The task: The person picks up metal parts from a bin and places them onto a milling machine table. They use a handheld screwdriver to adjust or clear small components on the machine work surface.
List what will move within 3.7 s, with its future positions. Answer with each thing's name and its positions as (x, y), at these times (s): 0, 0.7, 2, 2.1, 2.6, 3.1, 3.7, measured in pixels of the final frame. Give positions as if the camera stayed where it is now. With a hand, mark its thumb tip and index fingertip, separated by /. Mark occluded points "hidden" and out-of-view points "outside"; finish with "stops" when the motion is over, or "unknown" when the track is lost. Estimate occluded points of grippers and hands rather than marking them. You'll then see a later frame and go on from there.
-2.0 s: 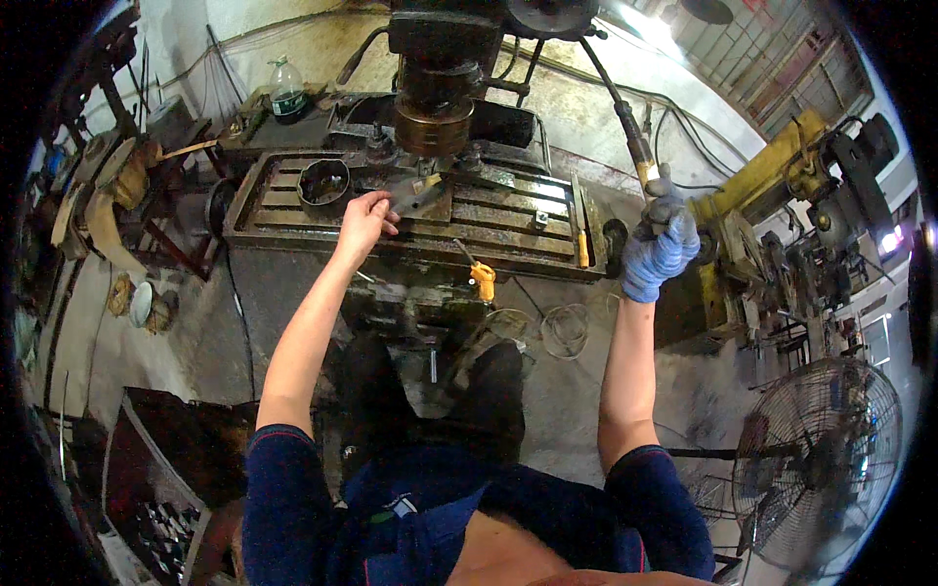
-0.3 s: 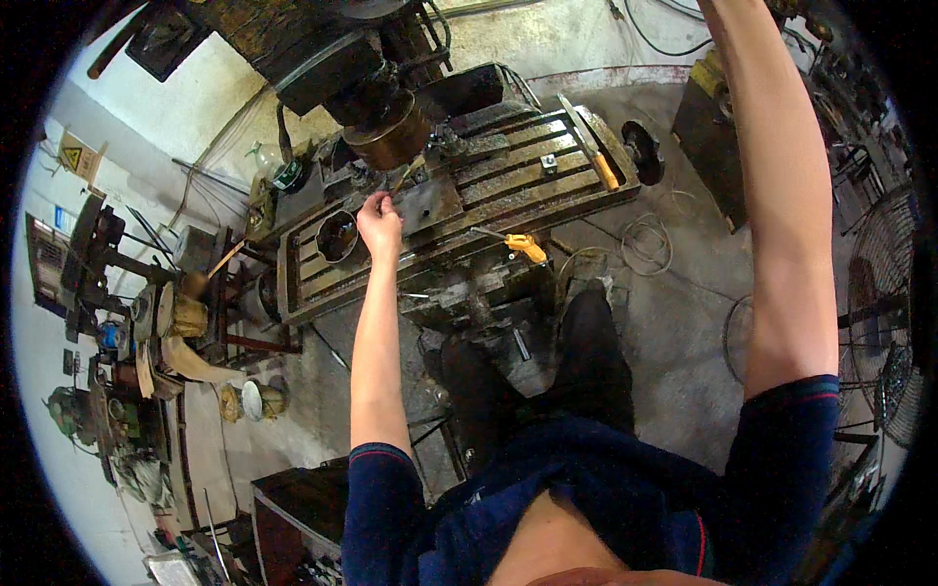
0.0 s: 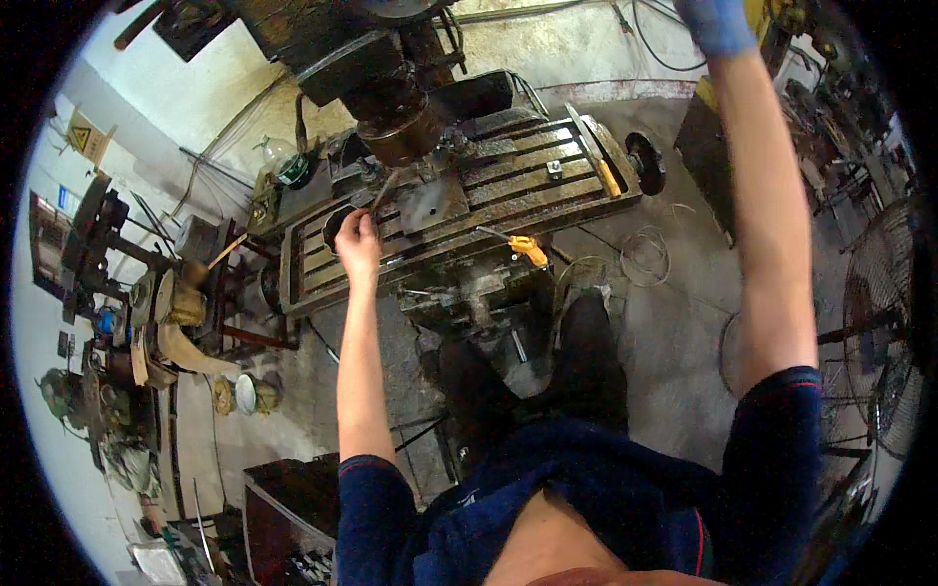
wooden-handled brush: (383, 195) (333, 246) stops
yellow air blow gun: (525, 246) (517, 251) (482, 202) (488, 213) (496, 365) (461, 387) (460, 389)
left hand: (360, 226)/(361, 223) (341, 268)/(329, 259) (341, 295)/(340, 288) (370, 303)/(376, 295) (410, 359)/(412, 347) (280, 566)/(270, 558) outside

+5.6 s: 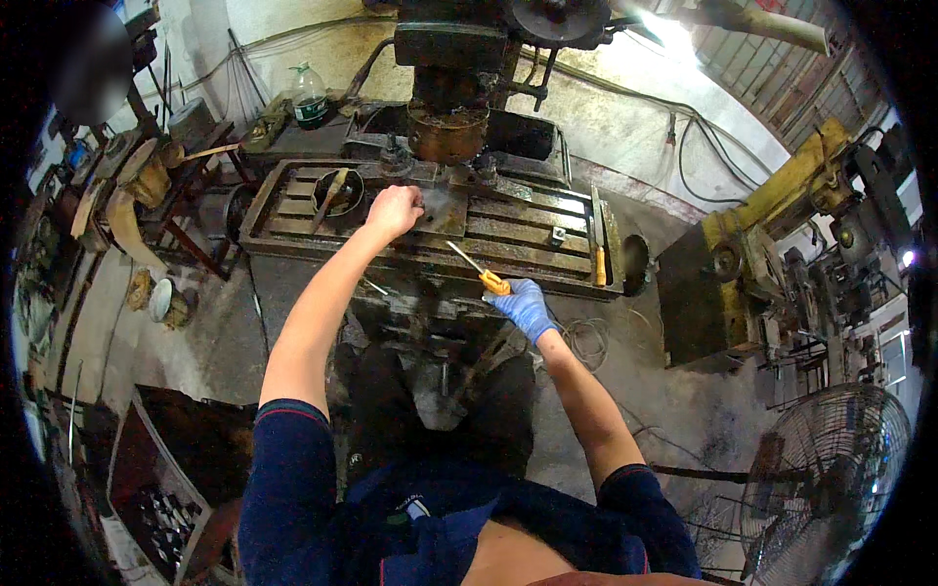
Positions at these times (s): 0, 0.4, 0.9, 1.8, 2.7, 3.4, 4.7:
long machine feed lever: (721, 18) (721, 18) (721, 18) (697, 114) (666, 125) (663, 128) (662, 119)
small metal block: (418, 202) (423, 191) (436, 178) (438, 178) hidden hidden hidden
left hand: (422, 212)/(413, 204) (428, 198)/(426, 189) (438, 190)/(429, 180) (437, 187)/(423, 179) (336, 231)/(335, 210) (137, 505)/(130, 500) (98, 461)/(95, 464)
right hand: (483, 294)/(492, 288) (515, 316)/(524, 308) (607, 311)/(611, 303) (792, 190)/(755, 167) (735, 214)/(717, 203) (686, 193)/(692, 192) (746, 212)/(721, 173)

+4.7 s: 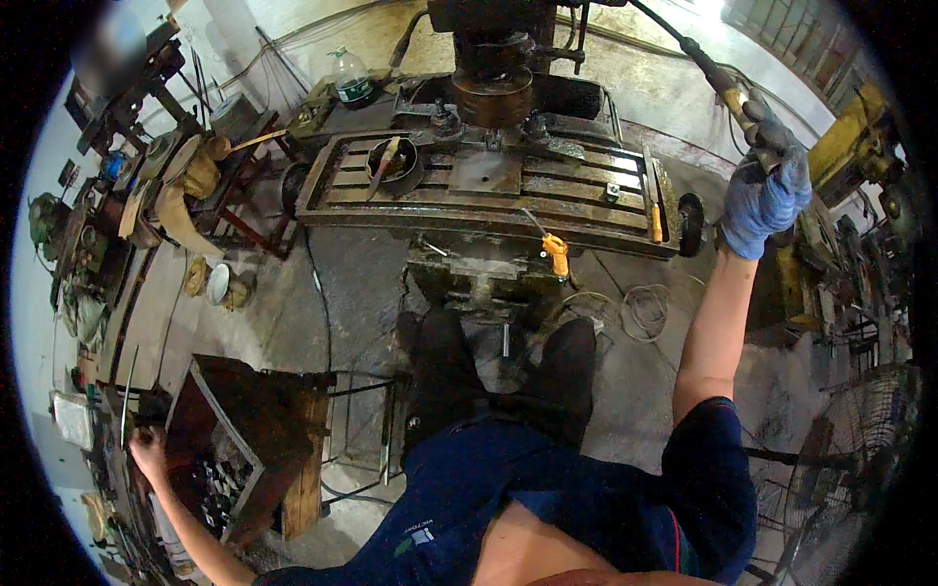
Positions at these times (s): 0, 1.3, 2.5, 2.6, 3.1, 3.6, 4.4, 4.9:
yellow air blow gun: (554, 249) (554, 249) (524, 172) (521, 171) (550, 256) (553, 246) stops
long machine feed lever: (708, 69) outside outside outside outside outside outside (775, 2)
small metal block: (144, 435) (413, 284) (420, 296) (418, 292) (473, 216) (479, 172) (496, 141) (503, 137)
left hand: (152, 426)/(149, 430) (408, 273)/(411, 273) (411, 284)/(415, 284) (408, 283)/(412, 284) (469, 214)/(469, 217) (477, 179)/(476, 169) (497, 148)/(491, 141) (502, 144)/(489, 142)
right hand: (796, 156)/(768, 118) (667, 204)/(659, 197) (530, 185)/(556, 189) (526, 185)/(552, 189) (555, 283)/(571, 280) (552, 258)/(564, 255) (683, 302)/(683, 304) unknown

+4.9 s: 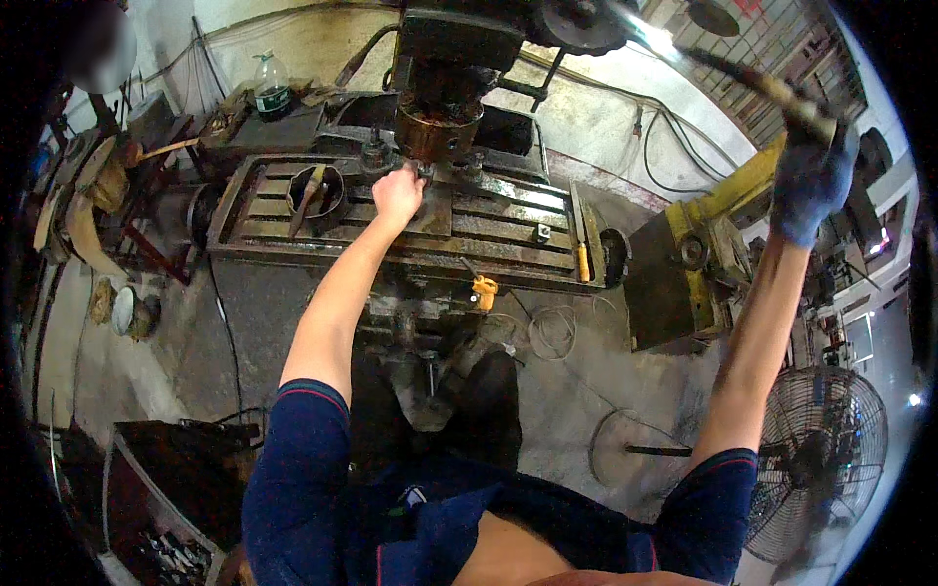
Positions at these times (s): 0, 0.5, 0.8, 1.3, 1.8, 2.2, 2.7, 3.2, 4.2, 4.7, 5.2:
wooden-handled brush: (306, 199) (306, 199) (306, 199) (309, 191) (310, 193) (390, 177) (398, 185) (348, 199) (307, 198) stops
long machine feed lever: (750, 78) (692, 128) (678, 138) (677, 135) (677, 137) (674, 136) (665, 144) (649, 147) (663, 142) (711, 123) hidden
left hand: (422, 179)/(408, 176) (417, 182)/(404, 180) (419, 182)/(406, 181) (320, 199)/(306, 186) (295, 206)/(294, 200) (378, 176)/(376, 173) (388, 190)/(385, 184) (328, 212)/(331, 206) (274, 225)/(262, 204) (108, 318)/(100, 303) (120, 533)/(113, 529)
right hand: (821, 125)/(818, 109) (759, 196)/(737, 188) (746, 221)/(721, 207) (749, 226)/(721, 203) (747, 220)/(719, 215) (746, 220)/(716, 206) (733, 231)/(698, 213) (706, 234)/(676, 228) (728, 232)/(702, 212) (765, 207)/(754, 164) (726, 149)/(714, 105)

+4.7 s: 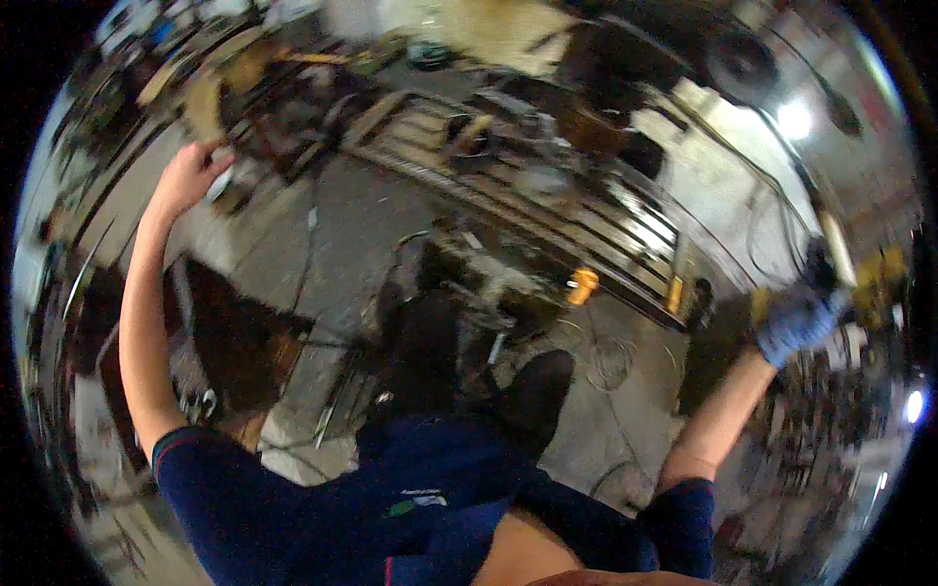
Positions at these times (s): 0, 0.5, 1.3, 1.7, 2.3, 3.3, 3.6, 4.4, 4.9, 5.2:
yellow air blow gun: (583, 281) (583, 281) (583, 281) (581, 284) (608, 269) (637, 273) (597, 274) (584, 282) stops
long machine feed lever: (818, 202) hidden hidden (851, 133) (851, 133) (851, 133) (851, 133) (851, 133) (807, 192) (794, 199)
small metal block: hidden hidden hidden (113, 318) (453, 171) (547, 179) (552, 177) (552, 161) stops
left hand: (234, 156)/(229, 142) (123, 352)/(118, 346) (137, 364)/(127, 365) (100, 292)/(106, 293) (455, 153)/(464, 154) (547, 188)/(536, 180) (542, 186)/(542, 176) (558, 169)/(548, 159) stops
right hand: (842, 283)/(842, 246) (823, 222)/(823, 184) (643, 293)/(634, 286) (565, 294)/(567, 289) (591, 291)/(612, 283) (611, 296)/(616, 295) (575, 286)/(582, 281) (860, 251)/(866, 217) (863, 292)/(842, 269) (836, 290)/(819, 268)

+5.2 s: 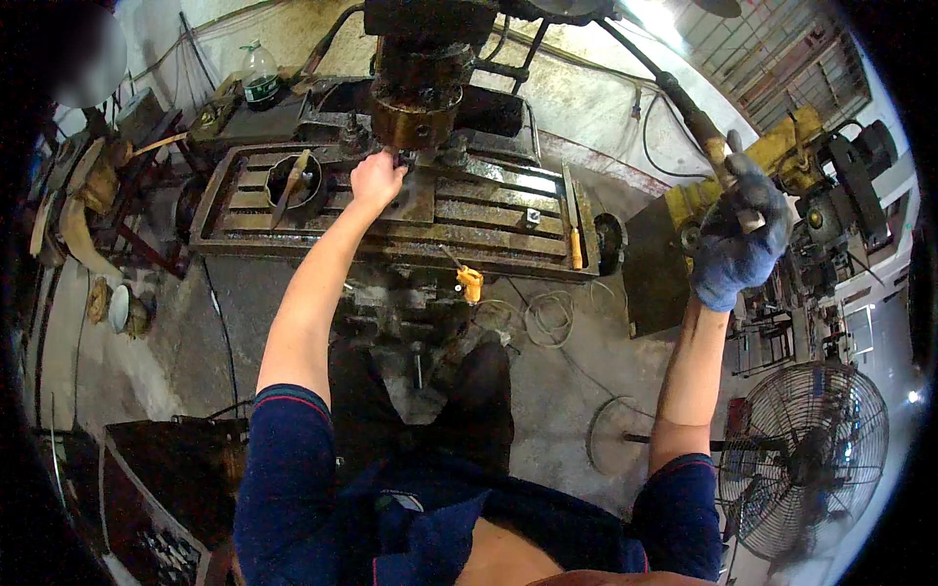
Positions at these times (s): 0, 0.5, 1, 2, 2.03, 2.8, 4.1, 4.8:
wooden-handled brush: (290, 188) (290, 188) (369, 164) (393, 178) (394, 178) (395, 185) (373, 157) (283, 181)
long machine feed lever: (692, 114) (685, 119) (686, 119) (652, 123) (652, 123) (649, 131) hidden (735, 32)
left hand: (406, 169)/(391, 165) (295, 206)/(282, 180) (348, 170)/(349, 169) (375, 184)/(374, 179) (376, 184)/(374, 180) (369, 198)/(370, 193) (335, 184)/(336, 174) (284, 204)/(273, 189)
right hand: (779, 218)/(748, 193) (765, 228)/(735, 207) (765, 220)/(734, 200) (726, 240)/(690, 236) (723, 240)/(688, 236) (725, 239)/(692, 216) (839, 78)/(810, 59) (461, 295)/(464, 287)

